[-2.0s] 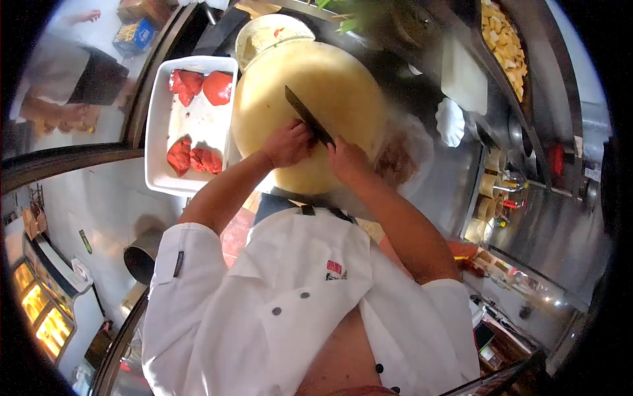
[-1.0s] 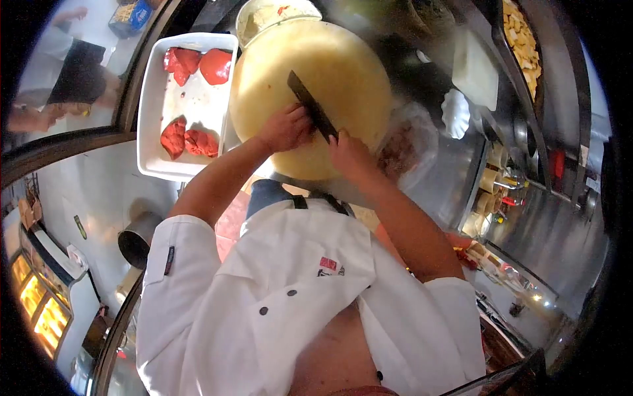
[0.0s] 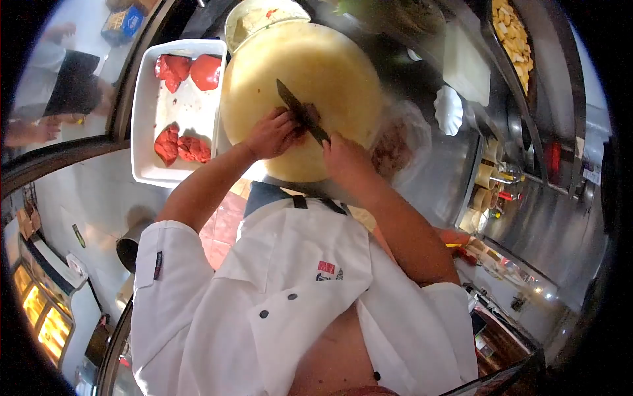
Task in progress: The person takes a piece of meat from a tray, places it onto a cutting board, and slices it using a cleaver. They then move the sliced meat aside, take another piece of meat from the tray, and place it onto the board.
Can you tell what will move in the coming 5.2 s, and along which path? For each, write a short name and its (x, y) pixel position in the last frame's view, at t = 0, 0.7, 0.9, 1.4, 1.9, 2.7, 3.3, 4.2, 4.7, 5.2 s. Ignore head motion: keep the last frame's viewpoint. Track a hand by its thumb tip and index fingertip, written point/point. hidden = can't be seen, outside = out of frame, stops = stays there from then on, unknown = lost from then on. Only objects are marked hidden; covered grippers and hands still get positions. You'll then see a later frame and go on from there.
steel cleaver: (301, 112) (300, 111) (296, 109) (293, 107) (293, 109) (294, 115) (293, 113) (293, 121) (284, 111) (296, 120)
left hand: (294, 134)/(301, 124) (295, 137)/(298, 128) (295, 135)/(297, 126) (295, 138)/(294, 129) (293, 136)/(293, 128) (286, 135)/(293, 126) (287, 139)/(293, 127) (284, 138)/(288, 129) (284, 135)/(285, 127) (283, 138)/(288, 131)
right hand: (324, 144)/(334, 147) (323, 143)/(334, 147) (317, 141)/(326, 146) (312, 141)/(323, 144) (313, 142)/(323, 145) (317, 145)/(327, 152) (316, 144)/(327, 144) (319, 153)/(329, 156) (304, 143)/(313, 146) (322, 152)/(330, 151)

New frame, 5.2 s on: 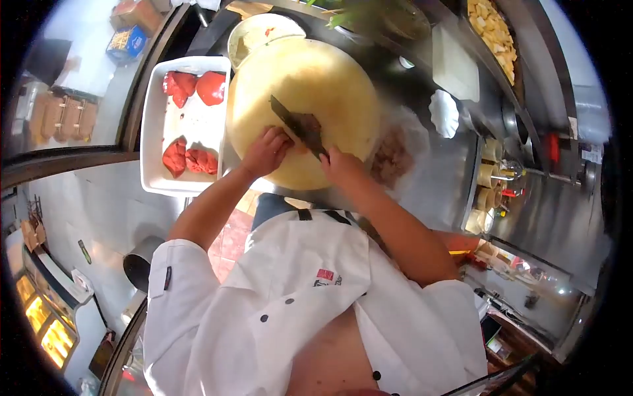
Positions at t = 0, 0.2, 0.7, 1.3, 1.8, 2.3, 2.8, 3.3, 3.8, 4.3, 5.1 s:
steel cleaver: (298, 128) (296, 135) (289, 127) (294, 124) (326, 124) (310, 135) (296, 135) (287, 123) (287, 125) (286, 126) (291, 133)
dark red piece of meat: (306, 127) (304, 130) (303, 128) (309, 128) (311, 128) (321, 129) stops
right hand: (323, 157)/(331, 156) (321, 164)/(332, 168) (314, 154)/(324, 157) (312, 149)/(322, 151) (339, 158)/(346, 158) (328, 165)/(335, 169) (319, 167)/(327, 167) (310, 150)/(316, 149) (310, 153)/(318, 152) (308, 153)/(318, 154) (314, 160)/(324, 160)

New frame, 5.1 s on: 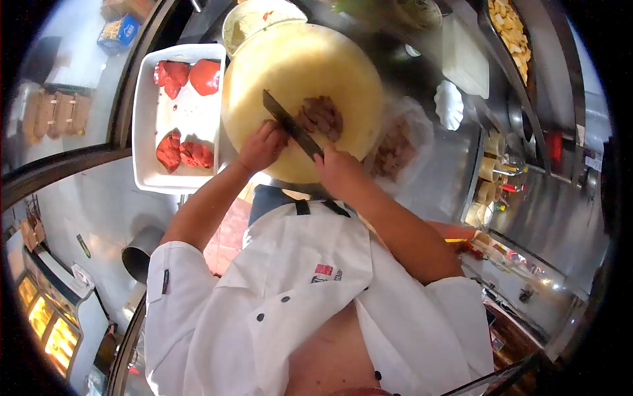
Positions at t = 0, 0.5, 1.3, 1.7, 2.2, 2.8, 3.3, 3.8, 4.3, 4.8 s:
steel cleaver: (292, 126) (289, 118) (297, 128) (293, 120) (292, 122) (292, 127) (289, 121) (295, 127) (290, 124) (288, 111)
right hand: (317, 155)/(327, 155) (310, 147)/(318, 143) (325, 162)/(330, 159) (316, 155)/(324, 153) (313, 155)/(321, 158) (318, 158)/(326, 159) (308, 154)/(318, 159) (320, 161)/(330, 162) (312, 156)/(322, 160) (308, 144)/(316, 142)

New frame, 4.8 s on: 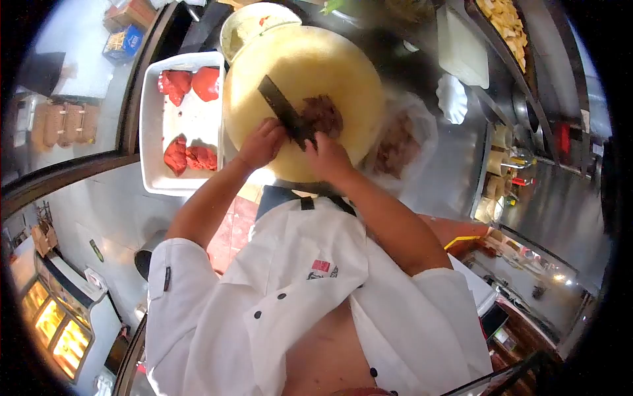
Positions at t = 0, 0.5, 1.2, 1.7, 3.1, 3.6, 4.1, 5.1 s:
steel cleaver: (286, 112) (303, 130) (365, 138) (328, 119) (437, 178) (439, 167) (415, 151) (339, 146)
dark red piece of meat: (320, 118) (325, 109) (329, 116) (317, 121) (404, 137) hidden hidden hidden
ragged red piece of meat: (202, 158) (202, 158) (202, 158) (202, 158) (202, 158) (202, 158) (202, 158) (174, 134)
left hand: (280, 137)/(283, 129) (278, 131)/(270, 113) (338, 130)/(321, 100) (332, 138)/(321, 104) (413, 146)/(417, 129) (363, 160)/(366, 151) (185, 164)/(178, 163) (183, 146)/(183, 140)
right hand: (307, 143)/(315, 141) (331, 163)/(337, 144) (372, 169)/(373, 169) (331, 152)/(329, 158) (433, 201)/(426, 201) (436, 184)/(431, 189) (411, 181)/(407, 183) (336, 181)/(348, 179)

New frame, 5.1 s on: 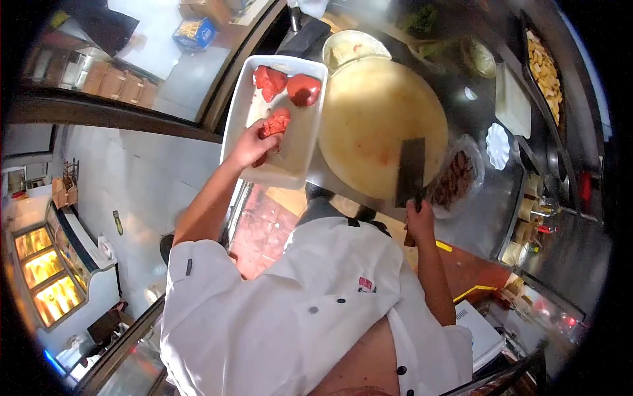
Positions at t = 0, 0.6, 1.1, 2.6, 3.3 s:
steel cleaver: (410, 171) (420, 182) (432, 185) stops
ragged red piece of meat: (275, 124) (384, 151) (387, 149) (395, 157) (379, 150)
left hand: (281, 138)/(278, 133) (380, 147)/(382, 151) (389, 159)/(371, 143) (406, 152)/(406, 141) (368, 147)/(375, 128)
right hand: (405, 200)/(412, 201) (425, 210)/(426, 209) (432, 215)/(434, 209) (423, 217)/(424, 218) (427, 216)/(427, 216)

